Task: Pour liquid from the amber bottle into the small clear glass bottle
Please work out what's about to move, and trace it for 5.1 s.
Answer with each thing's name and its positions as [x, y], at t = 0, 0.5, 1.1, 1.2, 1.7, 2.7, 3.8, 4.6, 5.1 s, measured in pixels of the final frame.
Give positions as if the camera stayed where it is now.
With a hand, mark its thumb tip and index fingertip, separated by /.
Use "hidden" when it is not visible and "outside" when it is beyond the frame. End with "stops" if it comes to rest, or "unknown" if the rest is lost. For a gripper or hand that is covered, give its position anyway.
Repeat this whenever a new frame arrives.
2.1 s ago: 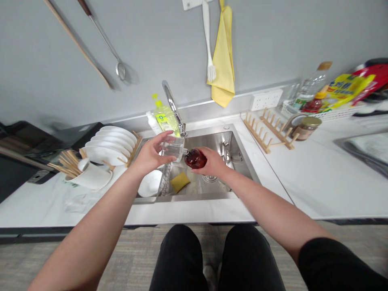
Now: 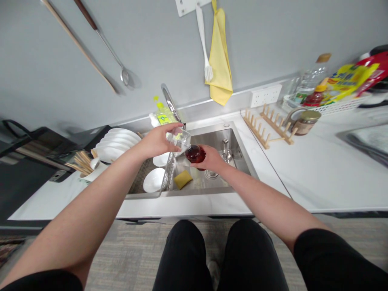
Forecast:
small clear square bottle: [180, 139] [182, 138] [185, 135] [186, 134] [187, 134] [190, 133] [192, 132] stops
left hand: [182, 150]/[184, 126] [183, 150]/[187, 125] [186, 148]/[191, 123] [186, 148]/[191, 122] [188, 146]/[192, 121] [189, 145]/[196, 120] stops

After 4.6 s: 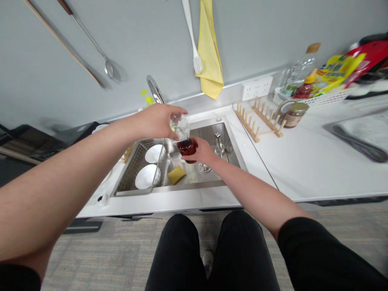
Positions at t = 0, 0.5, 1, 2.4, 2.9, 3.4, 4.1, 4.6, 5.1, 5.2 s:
amber bottle: [187, 148] [187, 148] [187, 148] [224, 159] [286, 159] stops
small clear square bottle: [180, 126] [181, 126] [174, 129] [122, 217] [110, 235] [97, 262] outside [198, 261] [203, 234] [203, 236]
left hand: [179, 139]/[186, 113] [179, 140]/[187, 114] [175, 143]/[177, 116] [118, 229]/[115, 203] [106, 251]/[110, 215] [92, 283]/[97, 237] outside/[157, 277] [93, 221]/[85, 223] [103, 203]/[92, 207] [100, 204]/[90, 208]
right hand: [181, 159]/[185, 142] [181, 159]/[184, 141] [180, 160]/[183, 142] [206, 178]/[216, 155] [267, 172]/[285, 154] unknown

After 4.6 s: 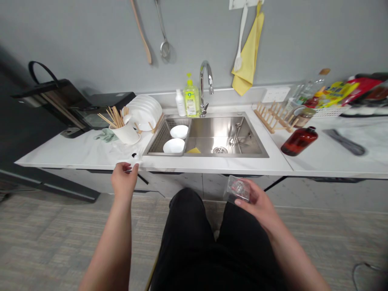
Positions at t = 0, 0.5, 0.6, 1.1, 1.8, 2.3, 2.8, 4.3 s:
small clear square bottle: [237, 190] [240, 175] [240, 177] [228, 186] [233, 221] [235, 222] [234, 220] [232, 223]
white pump top with tube: [139, 156] [137, 155] [136, 154] [185, 185] [221, 218] [222, 217] [222, 217] [223, 222]
left hand: [138, 165]/[130, 166] [140, 157]/[130, 157] [138, 157]/[130, 157] [187, 188]/[181, 182] [222, 222]/[225, 216] [225, 224]/[229, 217] [222, 220]/[224, 218] [216, 223]/[226, 217]
right hand: [234, 201]/[237, 182] [235, 184]/[239, 170] [236, 184]/[240, 171] [225, 198]/[230, 177] [227, 233]/[230, 208] [229, 231]/[230, 208] [230, 228]/[230, 206] [225, 231]/[228, 208]

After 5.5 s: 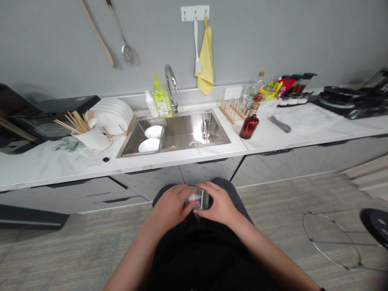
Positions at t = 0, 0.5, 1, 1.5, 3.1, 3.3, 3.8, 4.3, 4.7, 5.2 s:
amber bottle: [249, 126] [249, 126] [249, 126] [249, 126] [249, 126] [249, 126] [249, 126] [249, 125] [247, 125] [212, 166]
small clear square bottle: [200, 198] [194, 180] [170, 169] hidden [81, 163] stops
white pump top with tube: [193, 198] [192, 175] [164, 163] hidden [77, 156] [77, 156] hidden hidden hidden hidden
black bottle cap: [106, 159] [106, 159] [106, 159] [106, 159] [106, 159] [107, 158] [113, 160] [156, 157] [164, 163] [198, 155]
left hand: [197, 201]/[195, 199] [191, 190]/[186, 169] [170, 176]/[160, 163] unknown
right hand: [196, 210]/[195, 188] [193, 190]/[196, 170] [173, 178]/[176, 156] [214, 163]/[215, 159] [214, 170]/[213, 166] [213, 170]/[212, 165] [237, 151]/[244, 147] [237, 131]/[257, 121] [238, 128]/[249, 126] [207, 176]/[214, 158]

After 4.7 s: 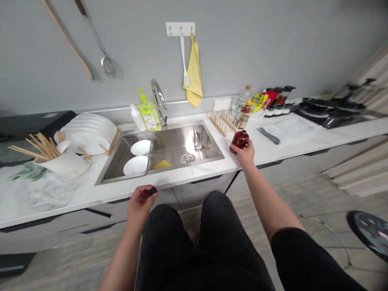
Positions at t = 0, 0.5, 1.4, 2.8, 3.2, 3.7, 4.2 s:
amber bottle: [240, 141] [208, 194] [204, 229] [204, 226] [203, 227] [201, 229] [193, 211]
black bottle cap: [153, 191] [192, 189] [201, 231] [204, 224] [202, 226] [199, 225] [193, 200]
left hand: [157, 192]/[151, 189] [192, 196]/[186, 191] [204, 237]/[210, 220] [201, 226]/[197, 206] [197, 227]/[195, 205] [200, 226]/[194, 205] [197, 228]/[186, 194]
right hand: [231, 144]/[241, 140] [203, 207]/[209, 183] [196, 246]/[201, 219] [197, 249]/[200, 215] [195, 252]/[199, 218] [195, 255]/[197, 222] [190, 225]/[192, 202]

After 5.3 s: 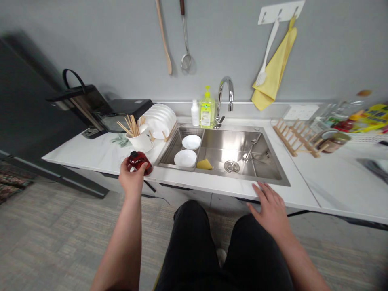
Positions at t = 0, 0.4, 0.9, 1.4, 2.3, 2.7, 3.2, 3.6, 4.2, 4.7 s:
amber bottle: [140, 162] [141, 163] [171, 172] [238, 178] [255, 183] [250, 182] stops
black bottle cap: [134, 154] [134, 155] [165, 165] [238, 172] [254, 172] [253, 172] [251, 173] [254, 174] [223, 161] [209, 158]
left hand: [147, 163]/[130, 158] [151, 164]/[131, 160] [179, 177]/[166, 169] [245, 190]/[235, 172] [265, 176]/[258, 169] [261, 173]/[259, 164] [258, 174]/[257, 164] [260, 175]/[265, 167] [229, 163]/[223, 158] [212, 158]/[207, 157]
right hand: [250, 201]/[254, 184] [251, 201]/[253, 184] [251, 200]/[253, 186] [250, 200]/[258, 181] [242, 192]/[248, 176] stops

